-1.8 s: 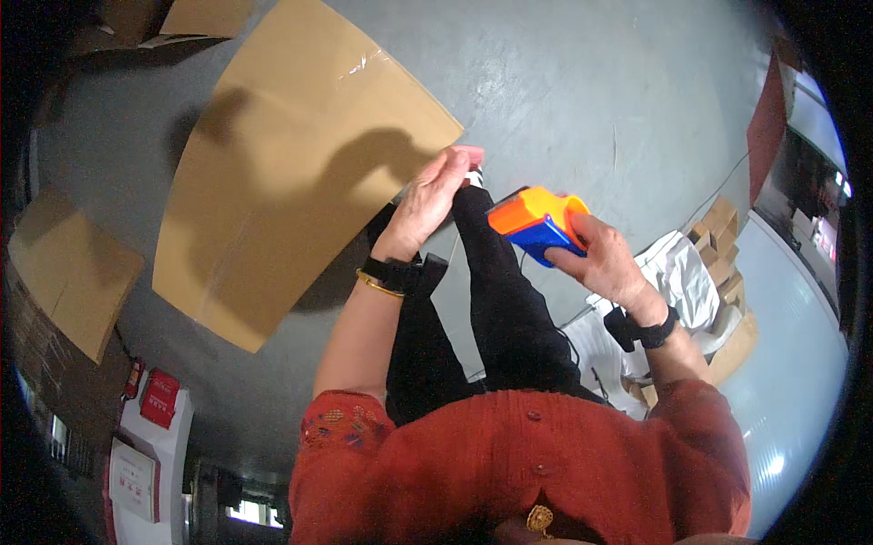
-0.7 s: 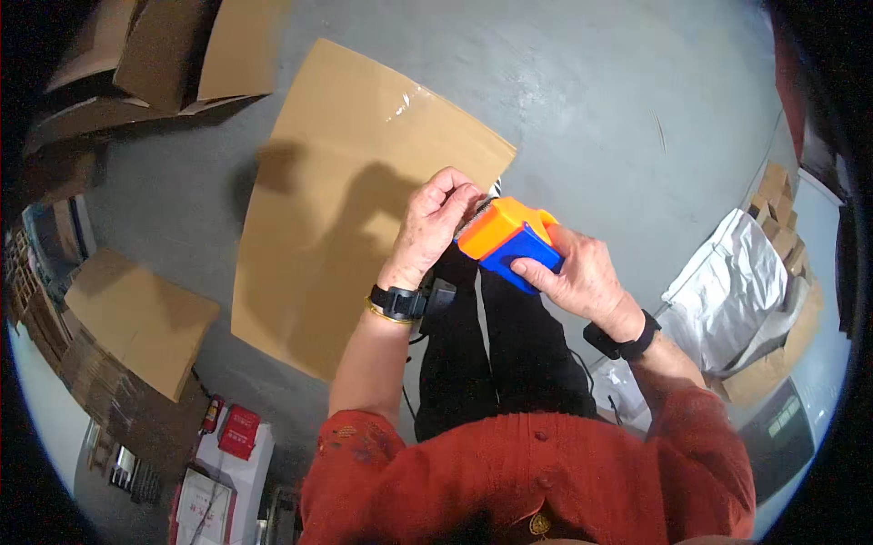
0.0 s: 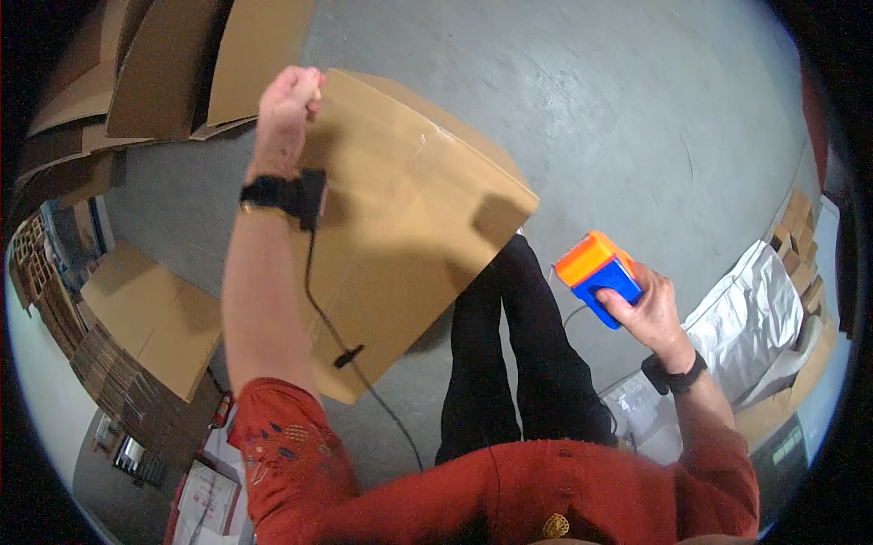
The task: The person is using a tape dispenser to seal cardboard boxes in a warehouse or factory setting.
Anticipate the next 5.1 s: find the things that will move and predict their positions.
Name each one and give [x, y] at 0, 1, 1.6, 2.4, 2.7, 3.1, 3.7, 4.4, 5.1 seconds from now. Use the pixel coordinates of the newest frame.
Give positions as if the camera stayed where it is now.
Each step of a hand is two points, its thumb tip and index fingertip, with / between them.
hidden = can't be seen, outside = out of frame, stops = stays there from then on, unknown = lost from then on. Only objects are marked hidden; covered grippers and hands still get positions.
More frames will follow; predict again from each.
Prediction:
orange and blue tape dispenser: [599, 277] [524, 190] [523, 188] [511, 184] [516, 192] stops
left hand: [314, 70]/[318, 82] [305, 49]/[309, 57] [306, 52]/[310, 59] [318, 71]/[298, 73] [304, 57]/[287, 73] [319, 54]/[327, 69] [297, 59]/[304, 64] [314, 60]/[320, 64] [334, 72]/[331, 69]
right hand: [598, 294]/[613, 268] [524, 200]/[542, 187] [524, 197]/[539, 186] [512, 191]/[528, 185] stops

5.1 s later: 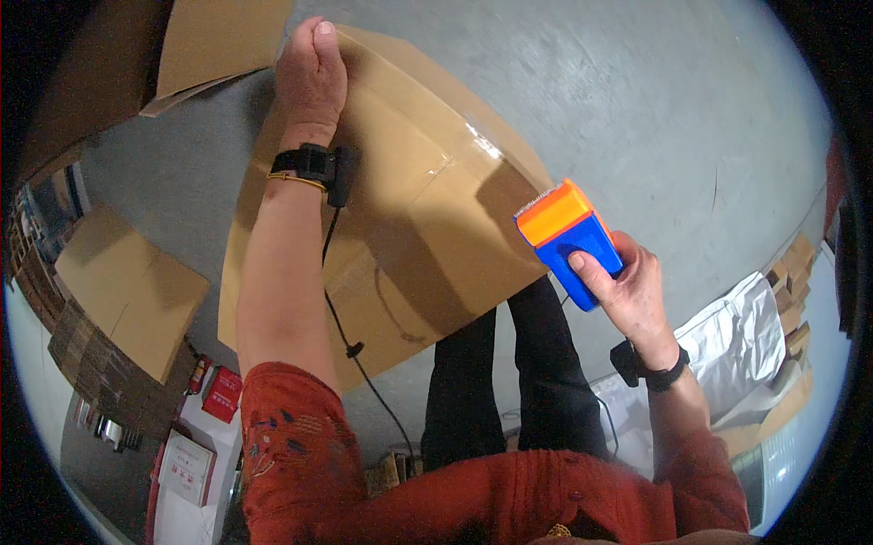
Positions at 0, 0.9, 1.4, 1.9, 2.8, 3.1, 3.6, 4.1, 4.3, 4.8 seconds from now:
orange and blue tape dispenser: [569, 241] [564, 237] [593, 271] [588, 260] [578, 239] [582, 244] [581, 244] [605, 268] [602, 268] [583, 248]
left hand: [328, 23]/[325, 19] [323, 23]/[311, 21] [324, 20]/[311, 19] [319, 13]/[303, 8] [523, 217]/[547, 195] [521, 220]/[544, 200] [524, 217]/[546, 195] [527, 215]/[553, 192] [524, 212]/[549, 189] [560, 230]/[562, 193]
right hand: [572, 257]/[586, 232] [566, 253]/[581, 234] [594, 279]/[607, 280] [588, 270]/[601, 266] [584, 256]/[592, 247] [590, 260]/[595, 246] [591, 261]/[591, 247] [611, 285]/[613, 264] [607, 283]/[609, 264] [588, 261]/[583, 247]

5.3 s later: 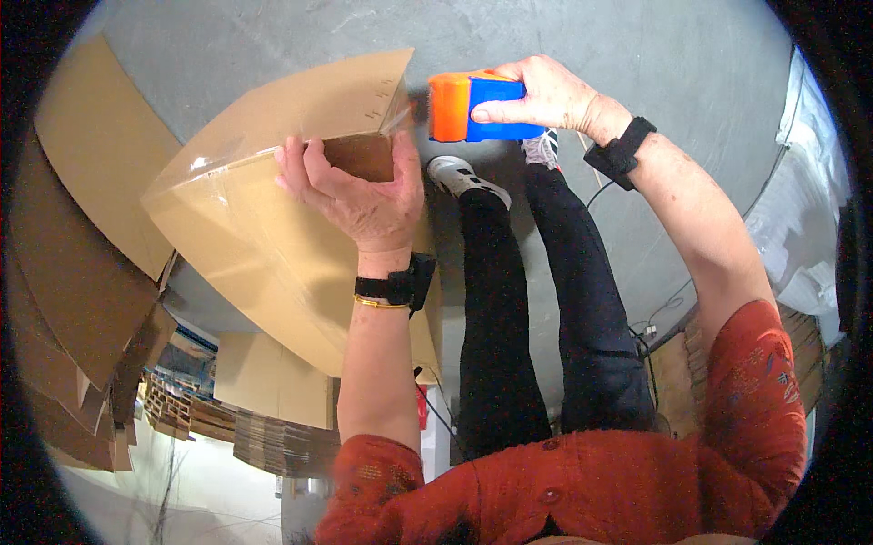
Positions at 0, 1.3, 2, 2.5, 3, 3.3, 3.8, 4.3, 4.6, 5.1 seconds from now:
orange and blue tape dispenser: [480, 108] [422, 107] [512, 134] [539, 126] [577, 110] [553, 100] [534, 56] outside outside outside
left hand: [401, 135]/[320, 133] [392, 145]/[331, 127] [409, 131]/[332, 130] [415, 134]/[335, 128] [421, 134]/[343, 120] [421, 130]/[333, 122] [432, 130]/[340, 125] [436, 129]/[347, 122] [428, 133]/[346, 128] [445, 154]/[342, 145]
right hand: [476, 117]/[492, 100] [411, 135]/[449, 130] [502, 137]/[538, 138] [523, 125]/[569, 125] [557, 110]/[606, 110] [541, 110]/[581, 101] [517, 70]/[565, 54] [431, 4]/outside outside outside

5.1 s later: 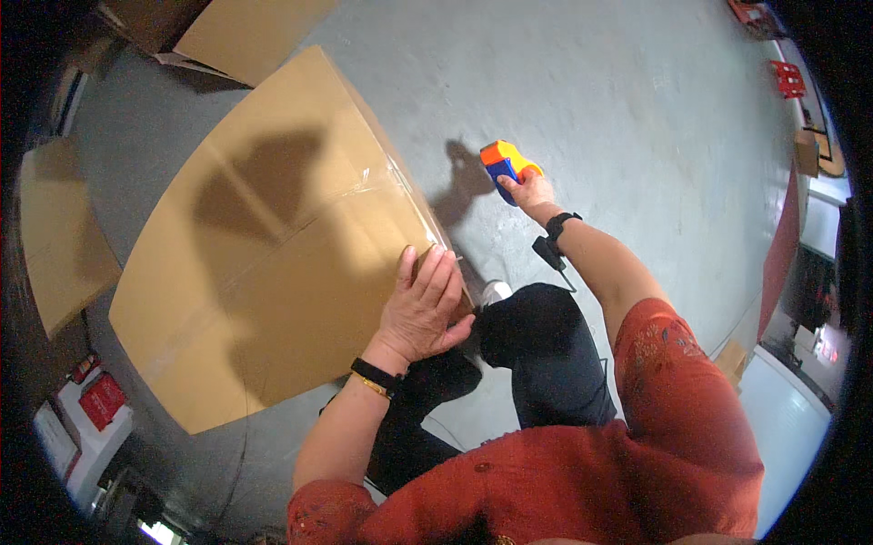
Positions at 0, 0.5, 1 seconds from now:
orange and blue tape dispenser: [507, 168] [505, 161] [484, 166]
left hand: [469, 318]/[460, 271] [534, 421]/[529, 378] [544, 430]/[528, 379]
right hand: [496, 180]/[518, 179] [502, 186]/[518, 175] [497, 190]/[502, 169]

